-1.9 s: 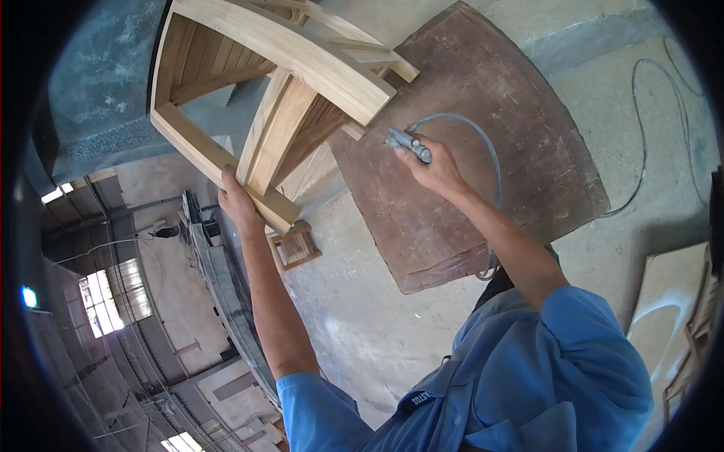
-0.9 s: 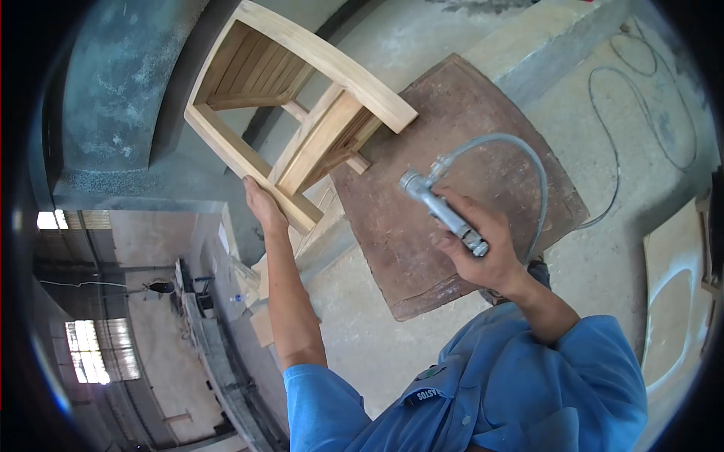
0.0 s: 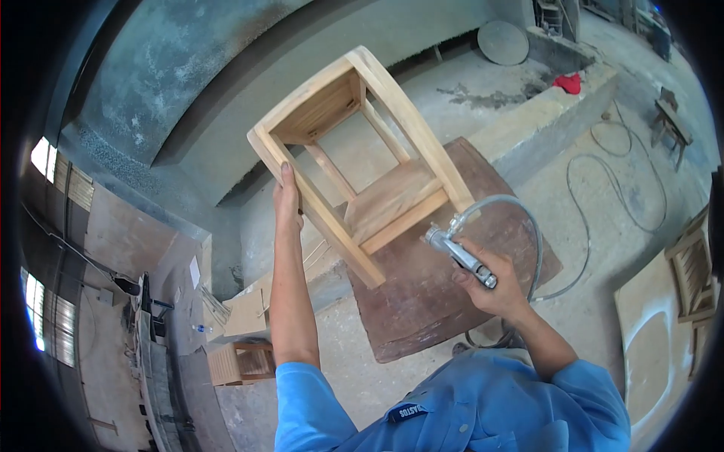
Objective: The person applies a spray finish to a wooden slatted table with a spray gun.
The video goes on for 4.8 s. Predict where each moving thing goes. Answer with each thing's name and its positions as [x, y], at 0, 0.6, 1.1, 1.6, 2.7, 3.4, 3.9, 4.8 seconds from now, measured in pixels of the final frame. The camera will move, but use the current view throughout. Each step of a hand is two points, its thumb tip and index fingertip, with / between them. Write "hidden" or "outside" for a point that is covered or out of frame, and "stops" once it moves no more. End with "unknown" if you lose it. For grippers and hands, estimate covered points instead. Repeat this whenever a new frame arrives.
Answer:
wooden slatted table: [356, 169] [384, 179] [390, 192] [390, 212] [374, 218] [389, 209] [369, 193] [375, 183]
metal spray gun with hose: [458, 254] [497, 113] [476, 139] [516, 191] [437, 259] [541, 278] [424, 242] [481, 117]
left hand: [286, 163]/[290, 171] [295, 208]/[307, 208] [316, 255]/[320, 244] [340, 301]/[338, 285] [389, 318]/[390, 305] [363, 299]/[357, 292] [309, 250]/[316, 250] [299, 235]/[307, 237]
right hand: [456, 273]/[459, 239] [493, 125]/[490, 107] [471, 144]/[472, 132] [514, 195]/[511, 183] [460, 319]/[435, 225] [546, 295]/[535, 265] [430, 259]/[420, 226] [479, 123]/[480, 107]

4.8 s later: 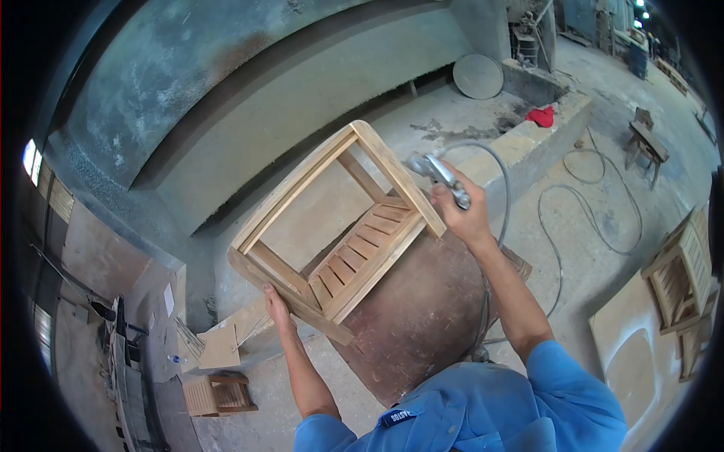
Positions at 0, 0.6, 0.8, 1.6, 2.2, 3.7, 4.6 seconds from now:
wooden slatted table: [339, 232] [346, 237] [346, 230] [348, 236] [351, 237] [359, 243] [388, 260]
metal spray gun with hose: [439, 177] [475, 245] [477, 245] [493, 280] [448, 320] [417, 317] [389, 304]
left hand: [266, 283]/[274, 283] [264, 262]/[249, 259] [261, 258]/[249, 255] [263, 255]/[248, 257] [262, 254]/[248, 258] [264, 255]/[251, 254] [296, 256]/[282, 218]
right hand: [436, 185]/[439, 166] [470, 253]/[476, 234] [471, 255]/[477, 234] [487, 286]/[493, 269] [446, 331]/[447, 313] [414, 327]/[414, 309] [390, 315]/[384, 300]

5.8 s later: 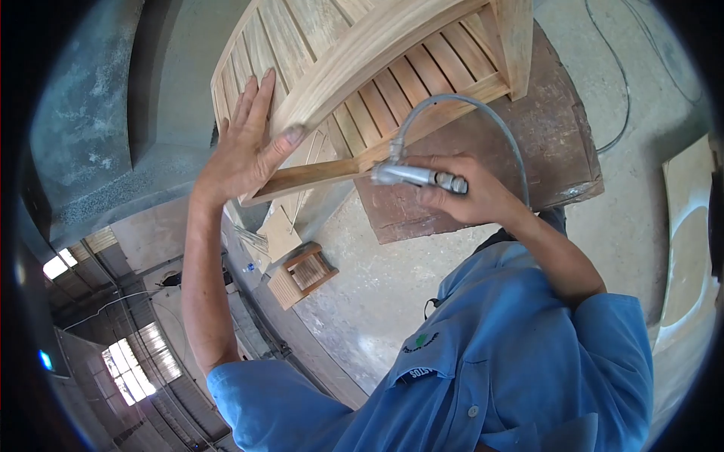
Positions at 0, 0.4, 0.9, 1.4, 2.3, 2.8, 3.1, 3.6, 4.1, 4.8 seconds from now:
wooden slatted table: [368, 85] [357, 29] [421, 12] [630, 126] [449, 102] [423, 90] stops
metal spray gun with hose: [416, 176] [390, 176] [509, 216] [679, 279] hidden [662, 395] [637, 410] [586, 283] hidden [653, 236]
brown square turntable board: [469, 136] [468, 107] [487, 104] [509, 152] [609, 327] [611, 425] [535, 242] [516, 179] stops
left hand: [304, 139]/[268, 75] [267, 75]/[259, 44] [296, 55]/[272, 35] [466, 225]/[463, 216] [470, 229]/[442, 207] [440, 258]/[429, 231] [482, 248]/[477, 234] [520, 326]/[522, 323] [507, 291]/[501, 285] [507, 314]/[502, 309]
right hand: [417, 200]/[406, 165] [389, 211]/[380, 157] [508, 245]/[504, 201] [674, 303]/[679, 259] unknown

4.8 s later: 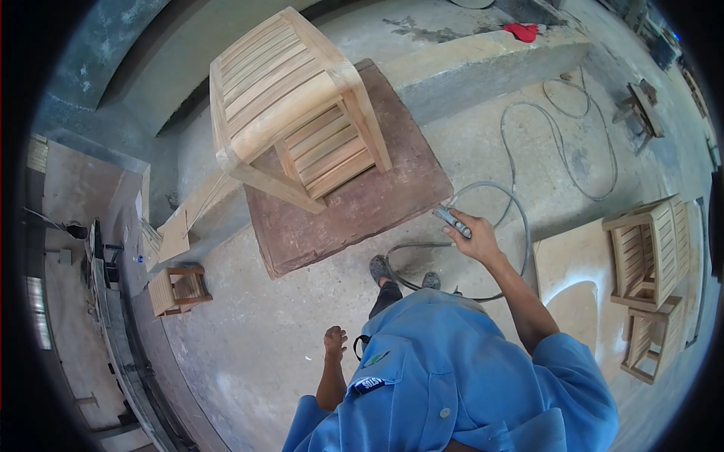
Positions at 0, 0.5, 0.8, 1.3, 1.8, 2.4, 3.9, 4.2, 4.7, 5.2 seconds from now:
wooden slatted table: [296, 111] [296, 111] [292, 108] [288, 110] [280, 105] [282, 99] [235, 62] [240, 51] [241, 50] [247, 46]
metal spray gun with hose: [451, 220] [444, 178] [392, 189] [337, 180] [313, 171] [328, 159] [328, 95] [342, 103] [305, 93] [297, 94]
left hand: [339, 327]/[338, 326] [303, 264]/[301, 259] [254, 198]/[244, 190] [258, 177]/[257, 179] [264, 177]/[261, 174] [255, 163]/[248, 160] [184, 48]/[179, 68] [209, 59]/[200, 72] [209, 50]/[203, 60] [213, 46]/[208, 55]
right hand: [447, 228]/[454, 209] [441, 196]/[443, 162] [382, 205]/[391, 176] [325, 191]/[340, 171] [304, 178]/[321, 161] [315, 171]/[331, 150] [315, 108]/[325, 88] [331, 106]/[342, 97] [294, 96]/[306, 88] [287, 95]/[299, 90]

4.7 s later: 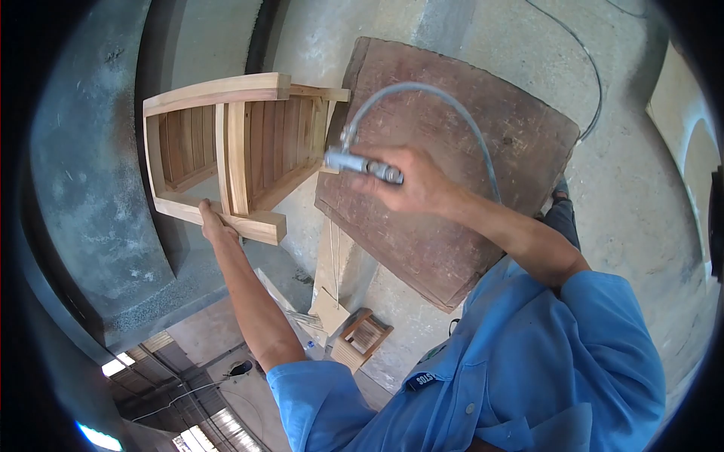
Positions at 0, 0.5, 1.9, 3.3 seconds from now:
wooden slatted table: [235, 155] [234, 148] [235, 145] [256, 163]
metal spray gun with hose: [362, 166] [345, 159] outside [242, 59]
left hand: [206, 197]/[213, 205] [205, 191]/[212, 196] [218, 201]/[218, 203] [268, 231]/[268, 233]
right hand: [354, 187]/[354, 155] [337, 173]/[341, 151] [433, 7]/[449, 17] [235, 79]/[228, 71]

